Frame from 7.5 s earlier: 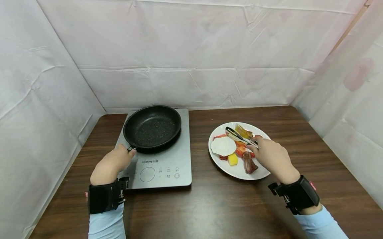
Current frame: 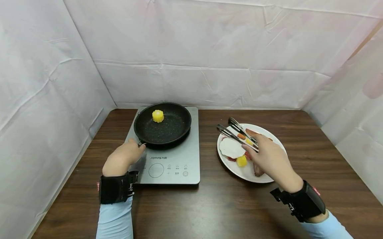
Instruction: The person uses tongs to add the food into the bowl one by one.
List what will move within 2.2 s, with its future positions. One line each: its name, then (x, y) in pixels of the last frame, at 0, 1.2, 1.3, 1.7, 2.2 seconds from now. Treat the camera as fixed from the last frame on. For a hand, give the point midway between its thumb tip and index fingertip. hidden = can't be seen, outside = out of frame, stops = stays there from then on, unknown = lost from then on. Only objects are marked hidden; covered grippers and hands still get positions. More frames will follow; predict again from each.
metal tongs: (245, 138) (267, 150) stops
smaller yellow corn piece: (249, 141) (255, 140) (255, 140) (255, 138) (256, 137)
right hand: (246, 139) (271, 160) stops

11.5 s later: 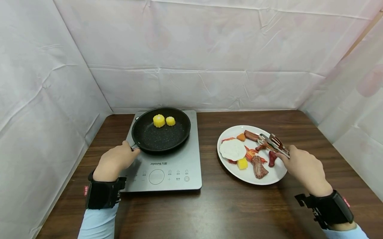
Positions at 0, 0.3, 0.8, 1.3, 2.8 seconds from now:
metal tongs: (282, 149) (283, 149) (286, 148) (286, 148) (255, 129)
orange-brown chicken drumstick: (264, 145) (264, 145) (263, 144) (261, 144) (229, 126)
right hand: (286, 158) (286, 158) (287, 156) (288, 155) (256, 135)

